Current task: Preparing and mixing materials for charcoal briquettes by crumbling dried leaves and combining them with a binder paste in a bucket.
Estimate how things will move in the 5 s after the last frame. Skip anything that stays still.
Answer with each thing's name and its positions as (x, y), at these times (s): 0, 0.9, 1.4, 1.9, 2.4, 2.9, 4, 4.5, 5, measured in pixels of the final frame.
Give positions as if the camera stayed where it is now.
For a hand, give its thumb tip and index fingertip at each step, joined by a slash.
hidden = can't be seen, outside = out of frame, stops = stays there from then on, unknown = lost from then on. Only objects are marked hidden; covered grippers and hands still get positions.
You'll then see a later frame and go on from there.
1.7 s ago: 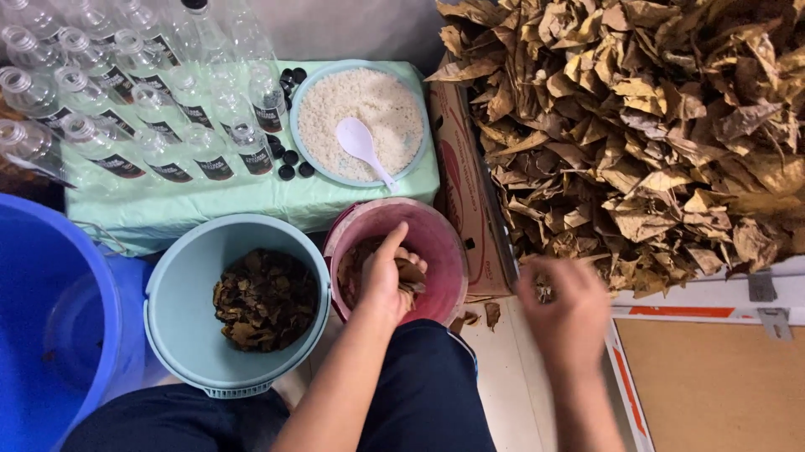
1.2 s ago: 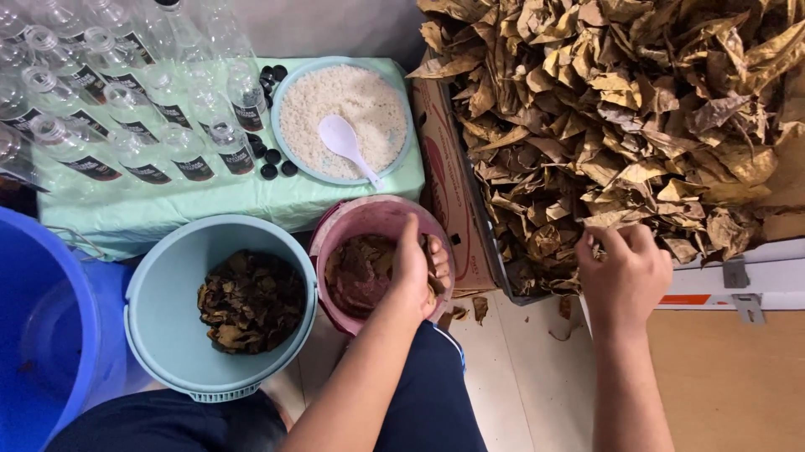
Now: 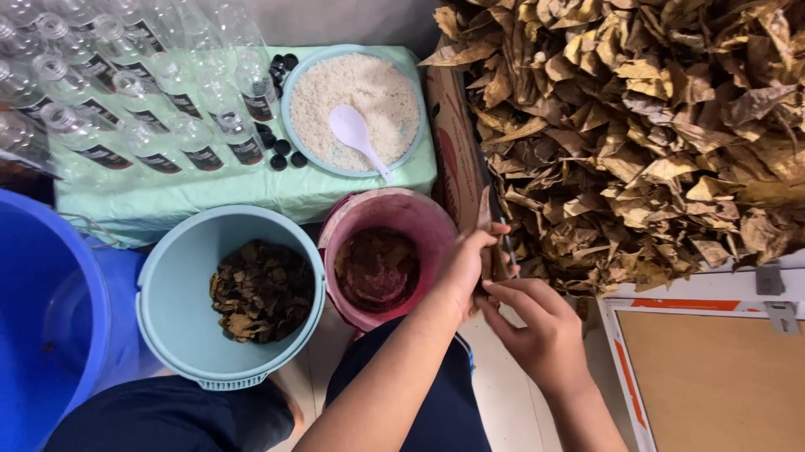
handful of dried brown leaves: (494, 261) (261, 250) (218, 255) (258, 261) (250, 264) (257, 260) (233, 259) (246, 268) (246, 262)
left hand: (493, 237)/(503, 229) (250, 226)/(243, 222) (180, 195)/(201, 223) (190, 221)/(212, 237) (214, 232)/(187, 219) (219, 241)/(253, 257) (203, 239)/(236, 258) (198, 229)/(226, 230) (203, 247)/(212, 244)
right hand: (488, 296)/(485, 289) (220, 216)/(209, 198) (254, 229)/(246, 216) (259, 228)/(247, 228) (254, 245)/(241, 245) (266, 233)/(266, 211) (227, 237)/(221, 217) (236, 256)/(227, 242) (259, 244)/(259, 271)

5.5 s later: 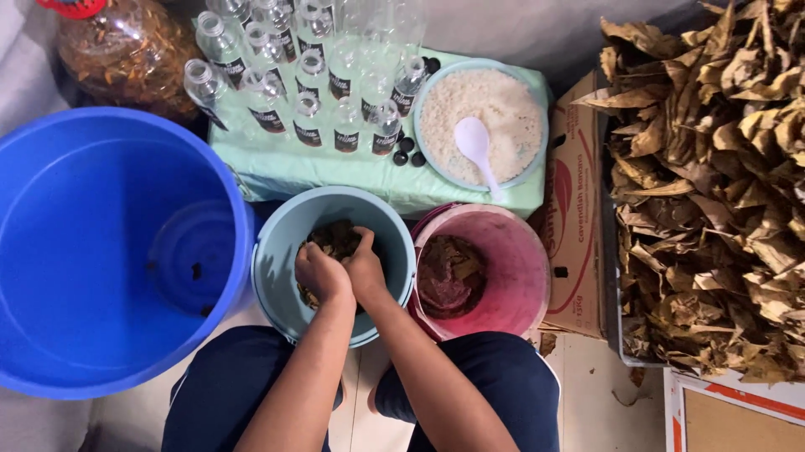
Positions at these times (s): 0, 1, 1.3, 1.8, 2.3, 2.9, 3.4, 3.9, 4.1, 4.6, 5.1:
handful of dried brown leaves: hidden hidden hidden (782, 271) (741, 289) (456, 269) (456, 256) (458, 261) (458, 270) (476, 267) (406, 256)
pale dried leaf piece: hidden hidden hidden hidden hidden hidden (621, 105) (621, 118) (623, 139) (471, 236) hidden
left hand: (307, 236)/(304, 239) (322, 247)/(325, 249) (334, 257)/(347, 254) (404, 259)/(416, 258) (609, 304)/(600, 283) (431, 221)/(446, 252) (444, 233)/(460, 234) (446, 238)/(457, 229) (449, 246)/(458, 235) (498, 253)/(497, 232) (400, 238)/(399, 242)
right hand: (351, 257)/(363, 230) (398, 216)/(394, 227) (636, 247)/(636, 247) (767, 263)/(787, 255) (758, 283)/(758, 292) (528, 275)/(536, 261) (600, 124)/(635, 111) (619, 121)/(630, 120) (627, 141)/(634, 137) (490, 279)/(489, 258) (581, 151)/(591, 136)

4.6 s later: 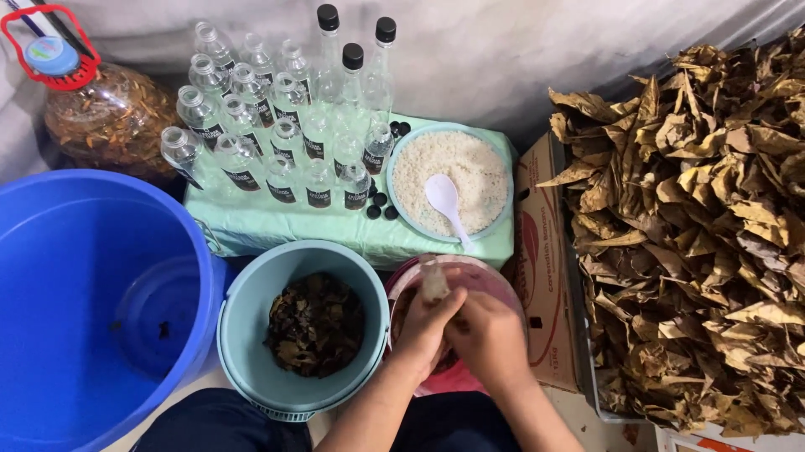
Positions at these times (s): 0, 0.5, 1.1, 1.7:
handful of dried brown leaves: (440, 311) (375, 301) (400, 302) (421, 304)
left hand: (460, 297)/(460, 275) (369, 282)/(367, 287) (386, 261)/(406, 261) (410, 275)/(426, 277)
right hand: (453, 324)/(452, 303) (537, 196)/(545, 183) (551, 188)/(549, 180) (421, 334)/(407, 300)

